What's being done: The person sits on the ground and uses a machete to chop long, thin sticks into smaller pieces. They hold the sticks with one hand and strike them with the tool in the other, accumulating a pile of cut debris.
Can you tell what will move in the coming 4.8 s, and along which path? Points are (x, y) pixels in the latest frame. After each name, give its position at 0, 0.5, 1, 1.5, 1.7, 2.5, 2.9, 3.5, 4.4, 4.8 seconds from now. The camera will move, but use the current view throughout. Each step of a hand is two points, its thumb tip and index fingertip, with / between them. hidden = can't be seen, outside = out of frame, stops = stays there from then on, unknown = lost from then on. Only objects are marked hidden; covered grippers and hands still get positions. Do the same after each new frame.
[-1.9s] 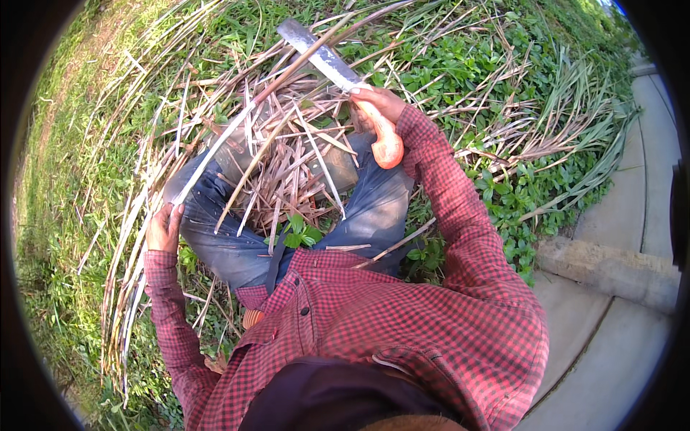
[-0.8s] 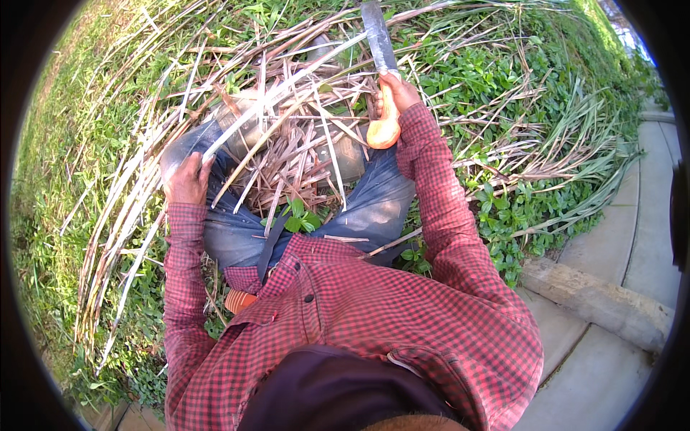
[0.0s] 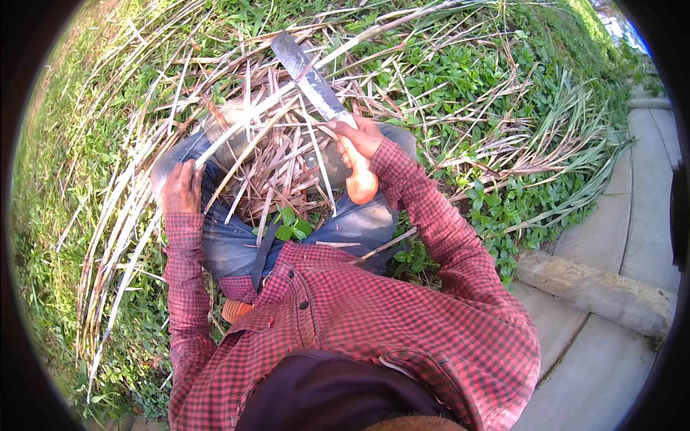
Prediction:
machete with orange handle: (329, 108) (302, 135) (389, 89) (414, 53) (376, 62) (328, 93) (329, 106) (412, 58) (405, 38) (359, 57)
long pale green cane stalk: (232, 131) (237, 136) (244, 159) (224, 160) (215, 145) (223, 143) (232, 138) (210, 141) stops
left hand: (198, 170)/(192, 164) (211, 164)/(205, 160) (210, 191)/(215, 207) (186, 209)/(178, 198) (174, 196)/(167, 186) (196, 185)/(184, 187) (196, 182)/(184, 183) (134, 246)/(132, 263) stops
right hand: (334, 123)/(338, 127) (306, 155)/(306, 155) (386, 103)/(385, 108) (409, 58)/(408, 69) (378, 76)/(377, 84) (330, 112)/(332, 118) (334, 122)/(333, 127) (408, 61)/(405, 72) (403, 43)/(400, 54) (367, 68)/(367, 78)

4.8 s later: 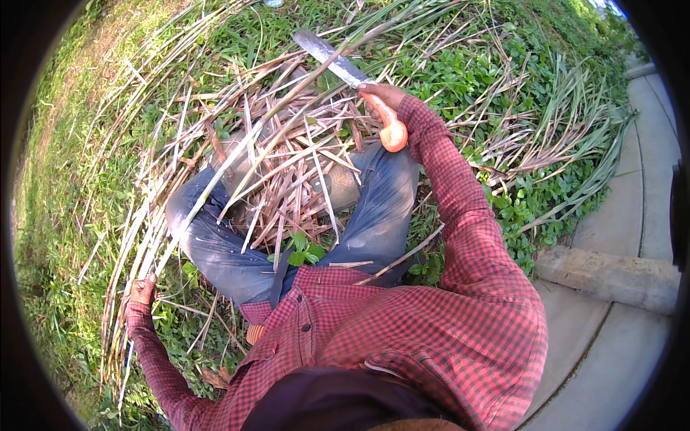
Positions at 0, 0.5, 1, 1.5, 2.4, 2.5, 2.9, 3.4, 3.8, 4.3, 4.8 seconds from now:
machete with orange handle: (351, 78) (299, 135) (249, 189) (334, 119) (308, 147) (327, 129) (351, 118) (359, 77) (317, 104) (290, 138) (366, 77)
long pale green cane stalk: (220, 173) (212, 185) (207, 198) (220, 188) (196, 224) (200, 222) (207, 208) (196, 189) (200, 184) (202, 181) (218, 163)
left hand: (152, 276)/(152, 296) (151, 277)/(151, 296) (156, 272)/(156, 292) (163, 277)/(160, 286) (175, 268)/(161, 261) (182, 261)/(167, 251) (187, 250)/(183, 259) (165, 248)/(157, 242) (164, 248)/(159, 244) (168, 245)/(162, 240) (166, 246)/(170, 256)
right hand: (360, 87)/(362, 96) (304, 152)/(306, 152) (261, 207)/(263, 205) (334, 132)/(338, 138) (322, 165)/(328, 172) (339, 149)/(344, 155) (357, 133)/(358, 142) (360, 86)/(359, 97) (320, 120)/(323, 123) (295, 157)/(297, 157) (364, 88)/(366, 95)

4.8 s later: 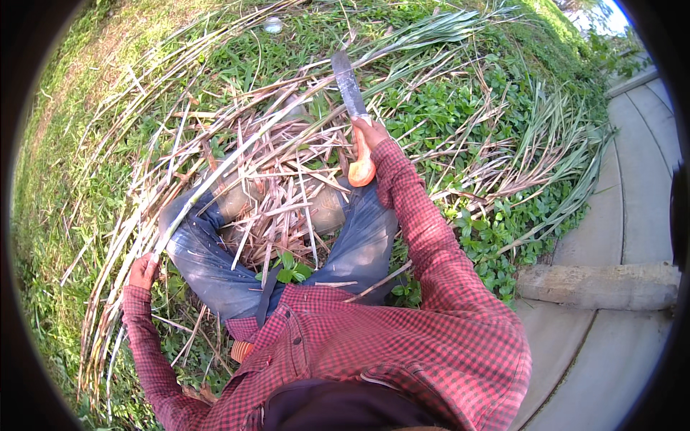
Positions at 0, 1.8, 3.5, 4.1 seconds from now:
machete with orange handle: (355, 108) (401, 14) (407, 134) hidden
long pale green cane stalk: (210, 181) (188, 144) (173, 164) (146, 199)
left hand: (155, 258)/(157, 268) (144, 202)/(135, 207) (172, 169)/(171, 185) (228, 146)/(215, 146)
right hand: (353, 118)/(354, 125) (407, 48)/(418, 37) (408, 164)/(417, 155) (409, 161)/(413, 161)

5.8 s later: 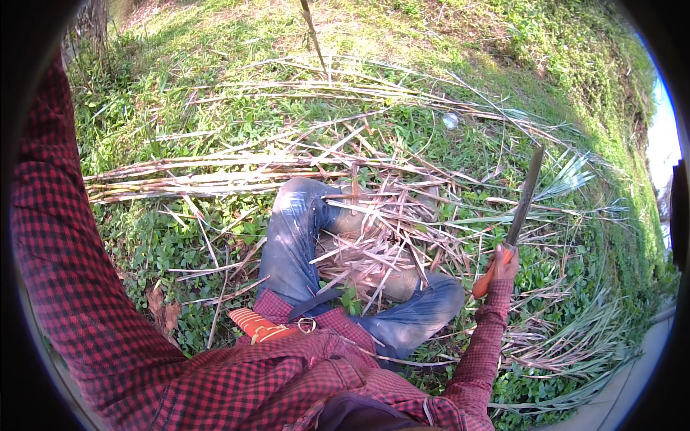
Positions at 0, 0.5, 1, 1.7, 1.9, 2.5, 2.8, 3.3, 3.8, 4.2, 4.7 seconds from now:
machete with orange handle: (517, 224) (337, 94) (375, 143) (320, 136) (331, 135) (339, 121) (333, 140) (387, 162) (402, 183) (457, 230) (527, 302)
long pale green cane stalk: hidden outside outside (218, 86) (209, 83) (213, 42) (212, 73) (257, 74) (209, 47) (268, 107) hidden
right hand: (499, 247)/(501, 247) (338, 142)/(355, 128) (364, 158)/(371, 160) (329, 183)/(343, 162) (335, 170)/(347, 159) (340, 155)/(353, 145) (341, 170)/(352, 162) (389, 189)/(395, 185) (390, 196)/(393, 199) (441, 234)/(442, 237) (513, 302)/(519, 302)

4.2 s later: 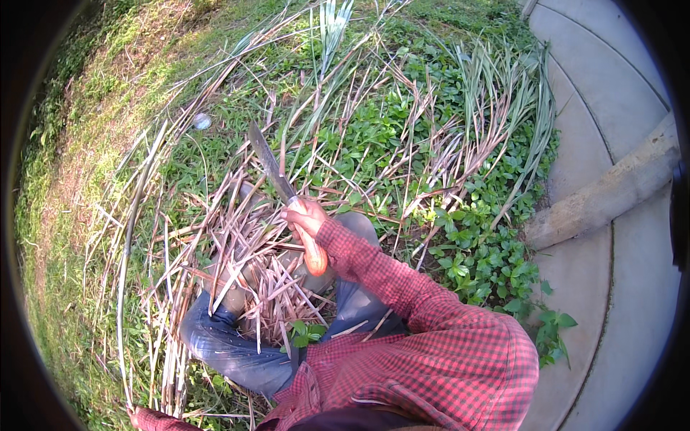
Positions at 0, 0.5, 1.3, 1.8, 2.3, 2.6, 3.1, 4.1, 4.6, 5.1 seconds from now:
machete with orange handle: (287, 194) (411, 146) (338, 54) (339, 92) (348, 112) (365, 151) (378, 156) stops
long brownish cane stalk with dry sheaths: hidden hidden hidden hidden hidden (345, 83) (332, 95) (355, 54) (301, 170) (252, 203)
left hand: (119, 404)/(123, 410) (147, 390)/(146, 403) (159, 334)/(146, 327) (163, 338)/(157, 330) (167, 336)/(161, 327) (171, 335)/(164, 326) (172, 336)/(166, 328) (181, 332)/(172, 329) (265, 269)/(258, 259) (227, 248)/(232, 239)
right hand: (282, 215)/(286, 214) (397, 166)/(403, 157) (332, 77)/(346, 68) (337, 103)/(347, 100) (349, 121)/(357, 121) (377, 165)/(379, 156) (337, 110)/(337, 108) (335, 80)/(333, 84) (243, 274)/(240, 286) (301, 251)/(285, 258)

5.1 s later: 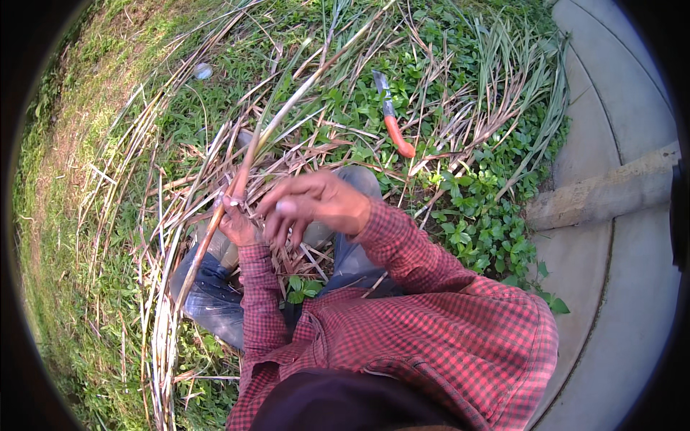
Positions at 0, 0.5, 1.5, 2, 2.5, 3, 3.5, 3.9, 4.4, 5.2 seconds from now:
machete with orange handle: (389, 114) (389, 112) (398, 125) (421, 130) (402, 130) (418, 135) (417, 136) (425, 134) (449, 156) (416, 88)
long brownish cane stalk with dry sheaths: (253, 151) (235, 137) (272, 157) (222, 167) (254, 191) (234, 170) (170, 201) (223, 223) (230, 178) (274, 218)
left hand: (223, 198)/(229, 189) (134, 323)/(140, 311) (266, 180)/(254, 177) (148, 373)/(142, 372) (176, 252)/(157, 239) (234, 172)/(224, 169) (109, 338)/(104, 337) (119, 307)/(105, 299) (230, 187)/(219, 175) (255, 254)/(241, 255)
right hand: (306, 201)/(287, 207) (392, 144)/(401, 136) (387, 157)/(394, 149) (401, 151)/(406, 152) (385, 150)/(392, 148) (401, 166)/(406, 164) (400, 160)/(407, 159) (408, 153)/(413, 153) (430, 175)/(434, 172) (414, 96)/(416, 104)

